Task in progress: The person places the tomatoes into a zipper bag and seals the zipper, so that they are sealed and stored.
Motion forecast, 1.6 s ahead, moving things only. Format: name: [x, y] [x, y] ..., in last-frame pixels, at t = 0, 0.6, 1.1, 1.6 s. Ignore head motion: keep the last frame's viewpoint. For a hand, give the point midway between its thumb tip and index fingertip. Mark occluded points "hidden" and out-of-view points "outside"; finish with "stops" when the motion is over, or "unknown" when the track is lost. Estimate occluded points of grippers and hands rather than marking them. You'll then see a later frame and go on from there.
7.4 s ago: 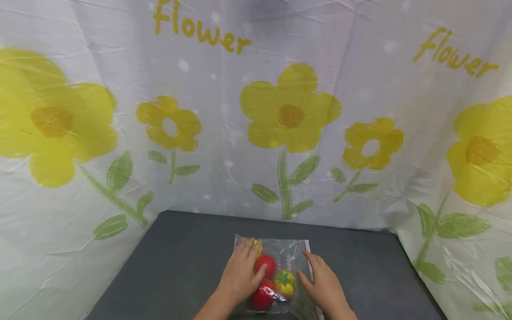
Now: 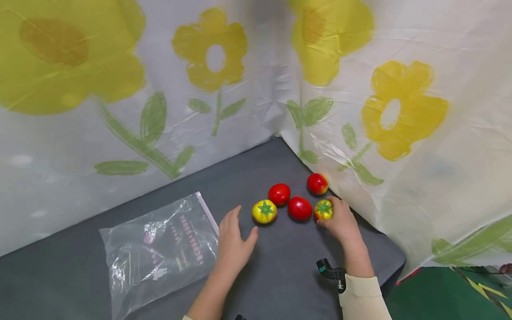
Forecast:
yellow-red tomato: [318, 184] [316, 184] [304, 190] [302, 193]
yellow-red tomato: [323, 211] [317, 219] stops
left hand: [244, 216] [172, 233] [154, 236] [136, 242]
right hand: [319, 209] [313, 187] [298, 188] [292, 185]

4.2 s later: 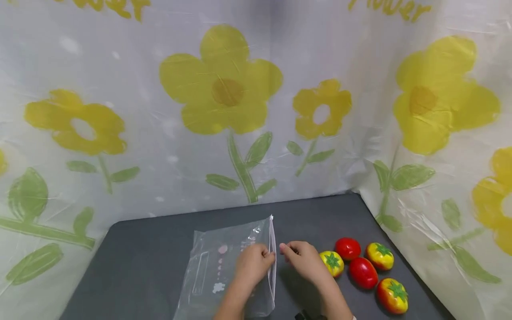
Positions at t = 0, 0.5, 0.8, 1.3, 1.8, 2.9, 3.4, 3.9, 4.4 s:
yellow-red tomato: [331, 263] [331, 263] [331, 263] [331, 263] hidden [326, 261] [316, 248] [282, 245] [274, 249]
left hand: [265, 258] [258, 255] [249, 250] [247, 245] [248, 244] stops
right hand: [278, 251] [279, 261] [284, 264] [275, 255] [298, 237] [323, 258] [311, 245] [282, 244] [273, 245]

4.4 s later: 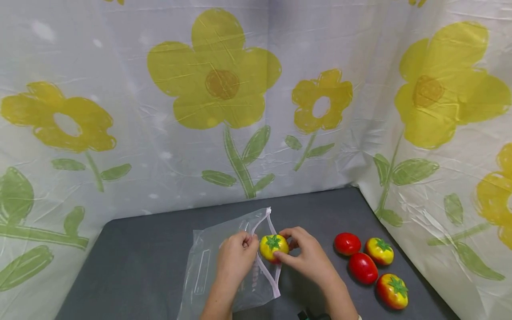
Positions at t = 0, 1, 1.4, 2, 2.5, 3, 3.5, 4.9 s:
clear zipper bag: [230, 267] [233, 266] [233, 265] [233, 266] [233, 267] [233, 267] [232, 267] [216, 281]
yellow-red tomato: [274, 248] [262, 250] stops
yellow-red tomato: [380, 252] [380, 252] [380, 251] [379, 249] [379, 249] [379, 244] [343, 230] [261, 260]
left hand: [249, 242] [250, 242] [251, 242] [251, 242] [250, 242] [250, 242] [250, 242] [231, 252]
right hand: [272, 244] [313, 231] [345, 232] [376, 243] [378, 250] [376, 244] [341, 230] [259, 262]

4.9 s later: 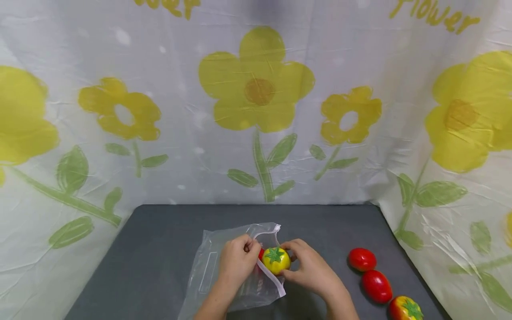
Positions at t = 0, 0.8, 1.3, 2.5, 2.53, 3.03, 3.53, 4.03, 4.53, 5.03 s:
yellow-red tomato: [276, 260] [259, 262] [259, 262] [259, 262] [259, 262] [259, 262] [259, 262] [259, 262] [259, 262] hidden
yellow-red tomato: [406, 309] [406, 309] [406, 309] [406, 309] [406, 309] [391, 296] [380, 287] [328, 266] [294, 259] [271, 264]
right hand: [275, 260] [274, 252] [316, 242] unknown

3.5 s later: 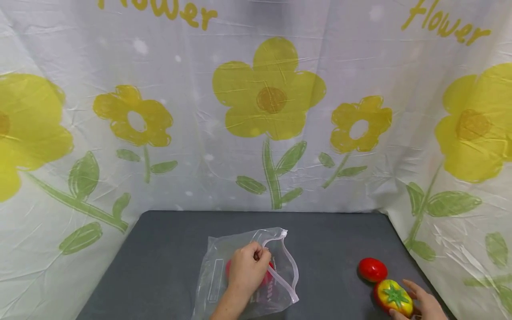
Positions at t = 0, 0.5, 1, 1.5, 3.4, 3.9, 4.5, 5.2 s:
yellow-red tomato: [394, 299] [338, 277] [302, 268] [278, 272] stops
yellow-red tomato: [391, 298] [391, 298] [391, 298] [391, 298] hidden hidden [370, 285] [313, 274]
right hand: [390, 293] [335, 275] [305, 266] [283, 268] unknown

